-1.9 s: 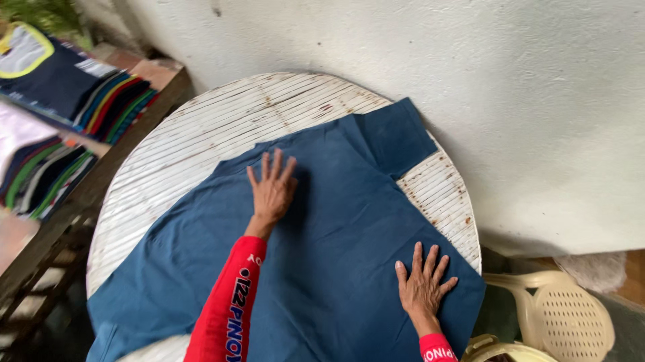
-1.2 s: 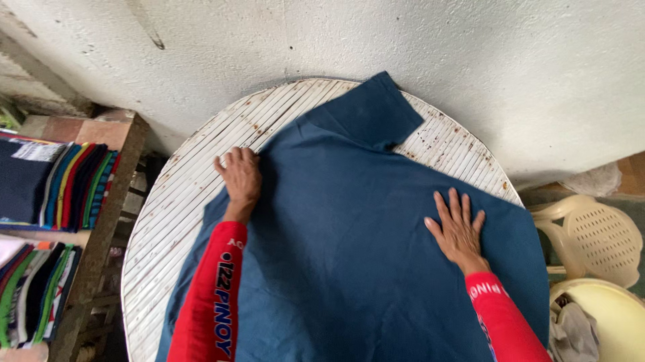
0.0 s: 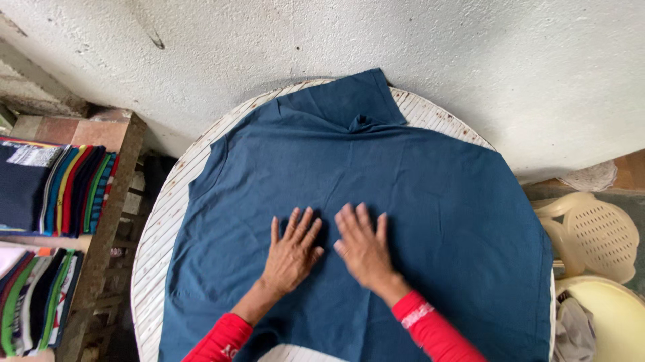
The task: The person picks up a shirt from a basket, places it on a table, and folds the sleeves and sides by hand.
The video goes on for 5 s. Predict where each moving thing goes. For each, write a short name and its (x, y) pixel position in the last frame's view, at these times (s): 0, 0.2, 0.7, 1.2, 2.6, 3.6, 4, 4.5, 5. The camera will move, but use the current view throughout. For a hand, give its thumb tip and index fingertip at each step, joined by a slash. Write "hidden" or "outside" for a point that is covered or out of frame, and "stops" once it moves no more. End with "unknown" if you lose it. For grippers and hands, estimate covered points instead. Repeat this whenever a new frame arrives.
left hand: (323, 249)/(320, 219) (325, 269)/(320, 234) (302, 276)/(297, 246) (219, 323)/(202, 296) (209, 330)/(192, 296) (194, 317)/(183, 286) (194, 319)/(181, 288) outside/(228, 332) outside/(185, 333)
right hand: (337, 242)/(341, 213) (341, 275)/(348, 244) (327, 316)/(336, 285) (334, 313)/(344, 281) outside (242, 343)/(273, 321) (200, 351)/(224, 317) (242, 351)/(265, 325) outside/(216, 340)

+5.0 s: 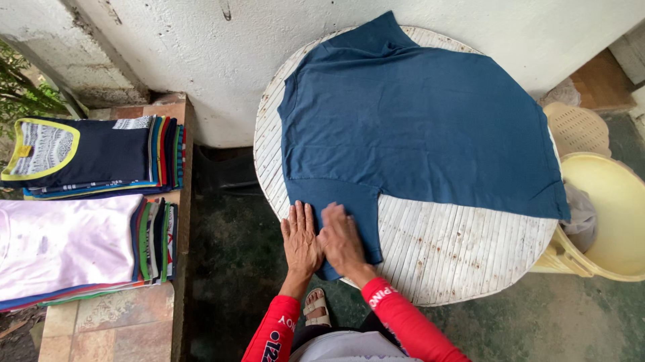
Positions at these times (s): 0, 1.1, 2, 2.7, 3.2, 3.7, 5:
blue t-shirt: (405, 129) (405, 122) (409, 124) (409, 126) (420, 124) stops
left hand: (324, 227)/(306, 204) (294, 185)/(279, 178) (282, 191)/(273, 194) (273, 155)/(263, 160) (333, 157)/(318, 138) (393, 159)/(381, 138) (489, 174)/(472, 154)
right hand: (320, 234)/(329, 208) (348, 271)/(348, 238) (413, 218)/(409, 214) (423, 186)/(426, 171) (401, 184)/(407, 163) (486, 188)/(508, 178) (484, 178)/(497, 158)

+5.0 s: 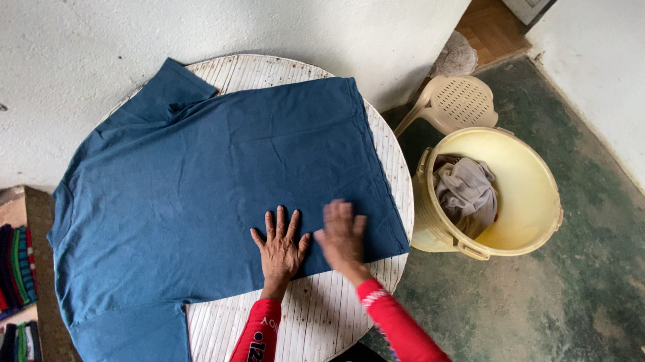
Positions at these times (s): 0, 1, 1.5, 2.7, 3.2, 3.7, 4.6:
left hand: (309, 235)/(295, 212) (305, 234)/(291, 211) (279, 237)/(270, 215) (124, 283)/(82, 289) (130, 282)/(85, 289) (129, 282)/(81, 290) (184, 225)/(166, 209)
right hand: (317, 234)/(330, 206) (355, 216)/(363, 193) (298, 226)/(302, 202) (150, 249)/(146, 224) (110, 285)/(92, 269) (218, 214)/(218, 189) (315, 191)/(330, 170)

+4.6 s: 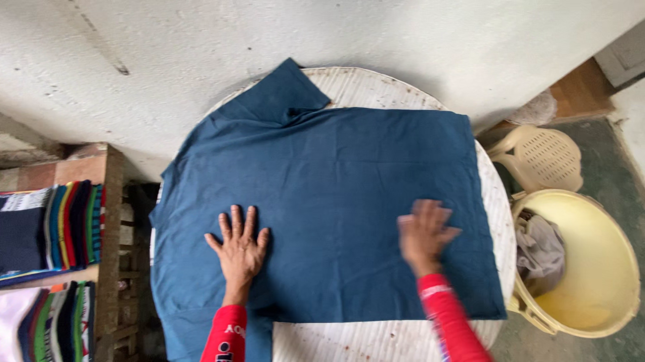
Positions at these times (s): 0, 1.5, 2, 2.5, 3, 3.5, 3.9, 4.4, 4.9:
blue t-shirt: (322, 213) (322, 213) (327, 227) (325, 228) (329, 250) (335, 272) (334, 242) (331, 228) (331, 230)
left hand: (267, 229)/(250, 207) (286, 312)/(272, 290) (193, 337)/(156, 338) (194, 353)/(184, 345) outside outside (137, 273)/(140, 273) (169, 214)/(170, 214) (190, 235)/(166, 238)
right hand: (403, 219)/(423, 200) (451, 319)/(450, 289) (476, 324)/(458, 300) (471, 317)/(459, 303) (483, 341)/(464, 318) (508, 337)/(499, 330) (501, 280)/(494, 273) (485, 252)/(479, 244) (476, 246)/(471, 233)

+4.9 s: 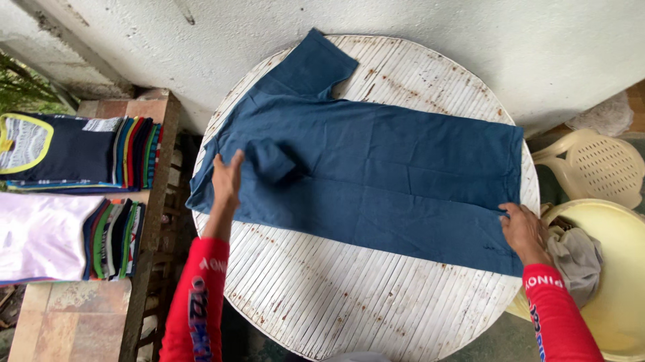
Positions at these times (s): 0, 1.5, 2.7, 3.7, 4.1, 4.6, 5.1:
blue t-shirt: (361, 176) (348, 174) (341, 169) (359, 167) stops
left hand: (239, 157)/(219, 158) (211, 212)/(203, 215) (207, 205)/(198, 211) (264, 210)/(265, 185) (290, 219)/(292, 193) (316, 218)/(321, 195) (334, 226)/(334, 195)
right hand: (503, 216)/(501, 203) (298, 124)/(300, 116) (230, 214)/(229, 189) (278, 221)/(285, 200) (302, 233)/(313, 208) (321, 222)/(331, 198) (367, 216)/(384, 197)

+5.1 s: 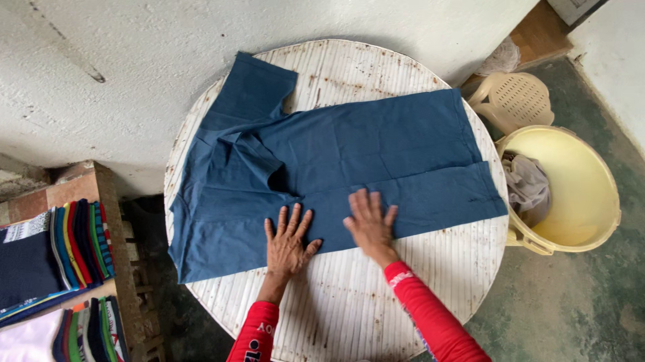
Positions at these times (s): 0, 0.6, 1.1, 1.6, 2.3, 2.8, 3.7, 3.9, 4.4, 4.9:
left hand: (320, 241)/(308, 211) (362, 206)/(345, 183) (389, 199)/(372, 176) stops
right hand: (346, 219)/(354, 195) (416, 193)/(433, 174) (437, 178)/(453, 161) (447, 173)/(458, 155) (461, 178)/(471, 159) (412, 193)/(416, 169) (493, 199)/(511, 188) (434, 205)/(450, 180) (455, 167)/(469, 147) (400, 195)/(407, 172)

